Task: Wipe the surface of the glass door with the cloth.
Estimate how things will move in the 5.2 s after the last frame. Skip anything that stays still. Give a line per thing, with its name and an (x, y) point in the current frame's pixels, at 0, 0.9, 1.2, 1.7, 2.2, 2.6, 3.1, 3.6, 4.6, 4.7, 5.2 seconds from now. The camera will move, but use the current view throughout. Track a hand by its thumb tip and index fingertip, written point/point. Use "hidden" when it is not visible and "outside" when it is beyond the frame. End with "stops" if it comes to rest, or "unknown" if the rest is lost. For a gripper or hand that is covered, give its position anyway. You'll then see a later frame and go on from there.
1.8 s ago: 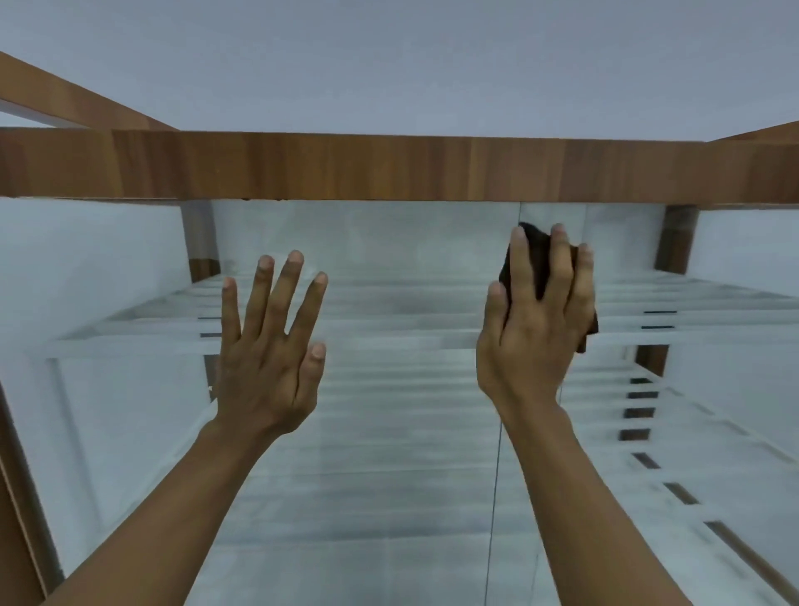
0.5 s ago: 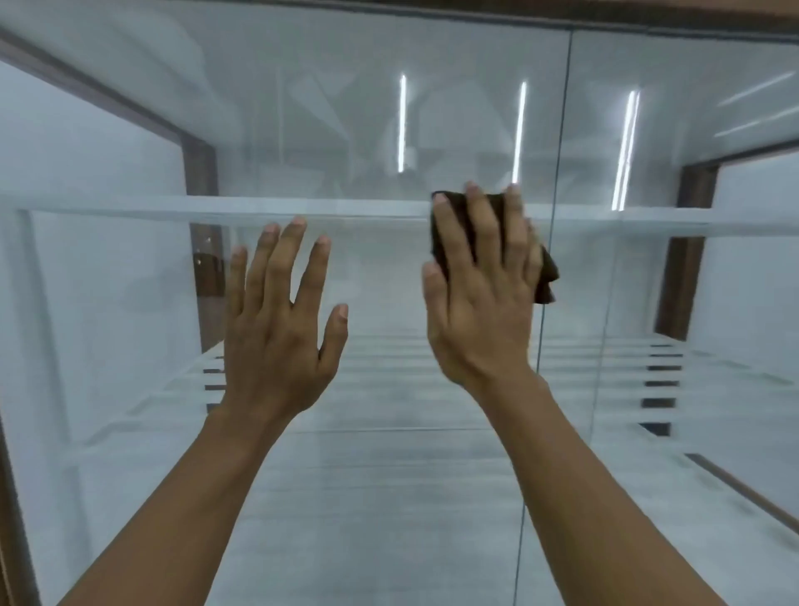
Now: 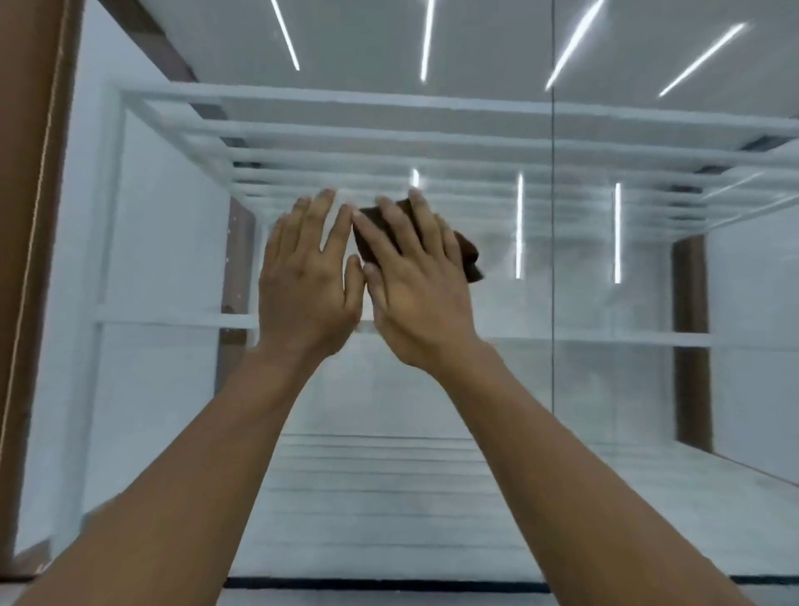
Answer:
dark brown cloth: (412, 241) (572, 519) (562, 475) (534, 351) (579, 289) (499, 385) (353, 482) (267, 511) (191, 394) (86, 426) (190, 352)
left hand: (348, 254)/(340, 205) (330, 496)/(328, 427) (332, 500)/(327, 429) (362, 429)/(360, 361) (364, 429)/(361, 363) (319, 449)/(320, 380) (202, 487)/(217, 420) (124, 505)/(156, 440) (14, 461)/(41, 387) (9, 438)/(28, 363) (21, 363)/(36, 293)
right hand: (370, 259)/(367, 212) (524, 524)/(536, 460) (515, 482)/(520, 419) (495, 371)/(483, 319) (535, 300)/(530, 253) (453, 400)/(448, 343) (309, 503)/(314, 434) (221, 530)/(240, 456) (152, 398)/(181, 337) (31, 445)/(36, 381) (155, 357)/(163, 304)

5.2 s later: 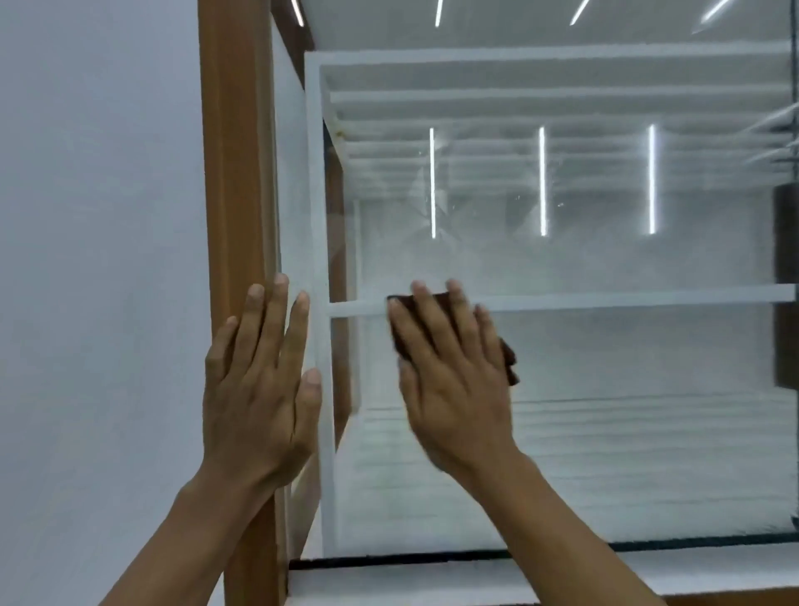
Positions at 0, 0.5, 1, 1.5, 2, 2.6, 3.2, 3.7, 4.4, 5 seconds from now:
dark brown cloth: (449, 340) (423, 204) (343, 129) (386, 5) outside (336, 91) outside outside outside outside
left hand: (308, 363)/(297, 293) (297, 212)/(296, 159) outside (263, 32)/outside outside (243, 4)/outside outside outside (227, 30)/outside (263, 58)/(276, 25)
right hand: (413, 348)/(411, 294) (383, 219)/(392, 161) (310, 155)/(291, 90) (353, 30)/outside outside (308, 122)/(279, 62) outside outside outside outside

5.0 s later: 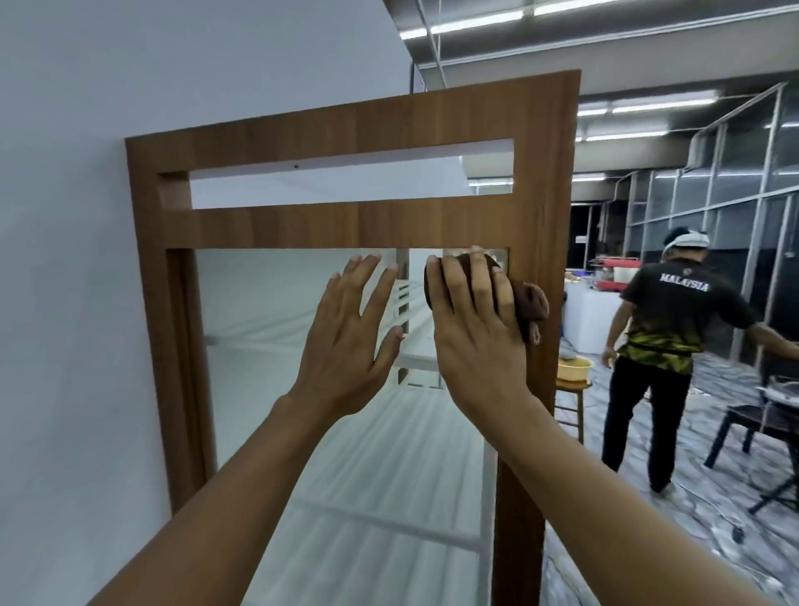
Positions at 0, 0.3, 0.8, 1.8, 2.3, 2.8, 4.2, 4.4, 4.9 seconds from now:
dark brown cloth: (484, 295) (459, 303) (474, 305) (383, 399) (351, 524) outside (394, 476) (374, 391) (251, 312)
left hand: (398, 319)/(387, 265) (328, 317)/(325, 268) (267, 319)/(259, 277) (310, 408)/(309, 363) (301, 460)/(303, 414) (304, 604)/(304, 555) (274, 500)/(271, 452) (253, 407)/(249, 363) (194, 345)/(181, 304)
right hand: (468, 309)/(453, 254) (410, 303)/(441, 253) (440, 305)/(462, 260) (346, 402)/(348, 360) (327, 535)/(317, 496) outside (373, 477)/(376, 431) (349, 395)/(354, 349) (238, 330)/(223, 290)

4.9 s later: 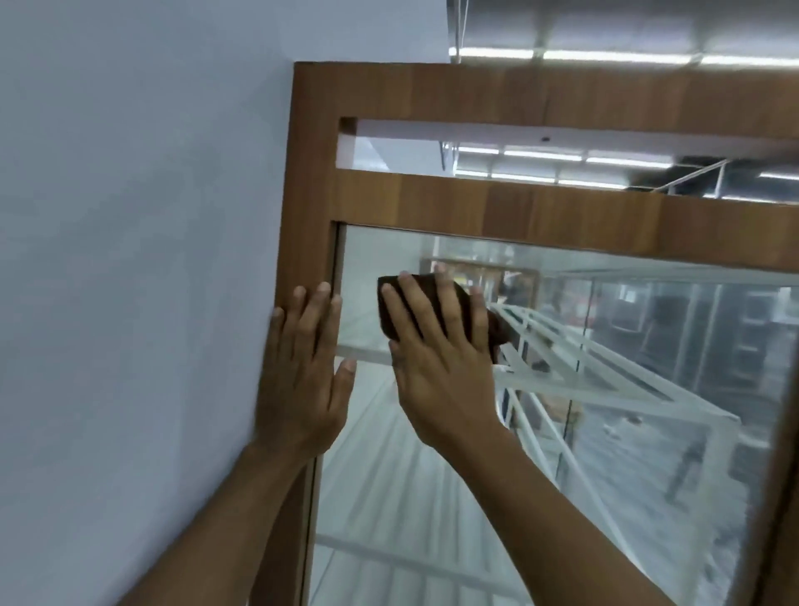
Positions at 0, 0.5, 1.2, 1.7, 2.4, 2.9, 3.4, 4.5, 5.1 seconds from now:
dark brown cloth: (437, 315) (414, 326) (471, 371) (401, 361) (470, 583) outside outside (478, 483) (733, 369)
left hand: (340, 351)/(328, 294) (332, 355)/(339, 301) (317, 387)/(330, 345) (313, 425)/(319, 367) (288, 603)/(299, 537) unknown
right hand: (407, 337)/(404, 281) (376, 347)/(374, 295) (431, 378)/(449, 325) (361, 386)/(354, 333) (431, 576)/(435, 535) unknown

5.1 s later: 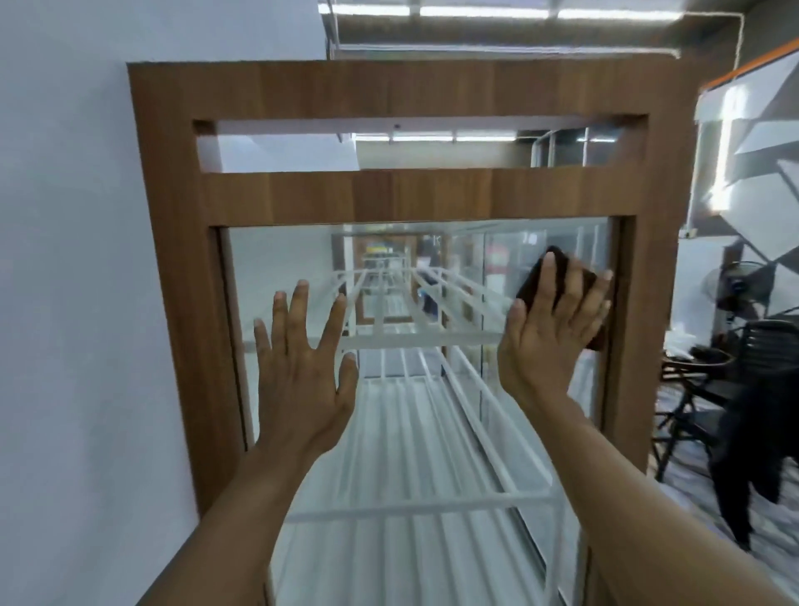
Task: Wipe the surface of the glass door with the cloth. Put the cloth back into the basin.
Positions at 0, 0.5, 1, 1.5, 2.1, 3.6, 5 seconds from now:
dark brown cloth: (562, 297) (534, 286) (521, 388) (536, 546) outside (689, 447) (523, 344)
left hand: (345, 353)/(335, 297) (373, 345)/(353, 285) (385, 411)/(371, 344) (392, 598)/(375, 515) outside (659, 448)/(642, 430) (510, 347)/(505, 346)
right hand: (523, 301)/(555, 257) (494, 296)/(512, 248) (494, 406)/(490, 360) (539, 560)/(521, 522) outside (689, 448)/(675, 442) (523, 343)/(520, 345)

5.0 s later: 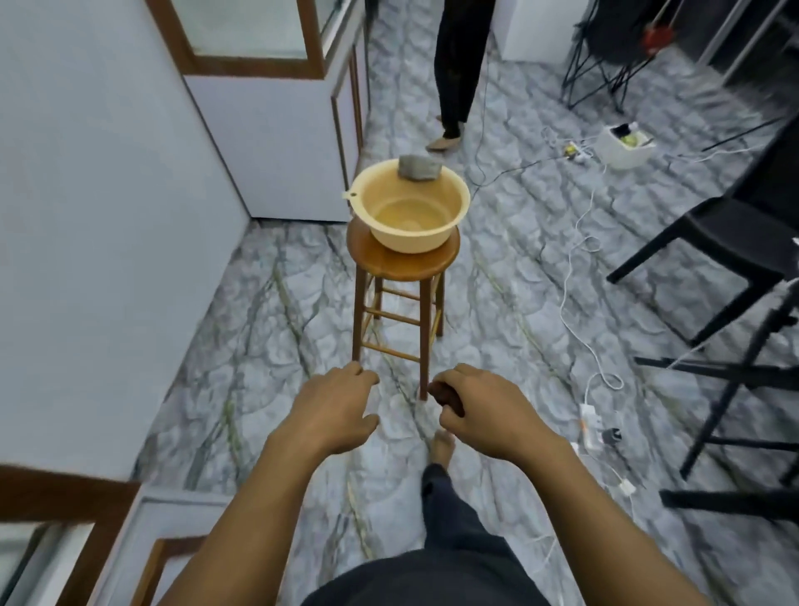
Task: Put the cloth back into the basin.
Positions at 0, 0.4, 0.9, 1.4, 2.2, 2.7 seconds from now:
dark brown cloth: (446, 396) (426, 240) (406, 203) (408, 183) (413, 195) (407, 228)
left hand: (383, 409)/(380, 373) (417, 258)/(418, 238) (395, 197)/(405, 186) (402, 175)/(409, 170) (382, 179)/(388, 185) (376, 214)/(379, 200)
right hand: (444, 404)/(436, 387) (416, 248)/(417, 230) (417, 186)/(403, 182) (421, 188)/(411, 164) (425, 194)/(419, 175) (431, 224)/(423, 209)

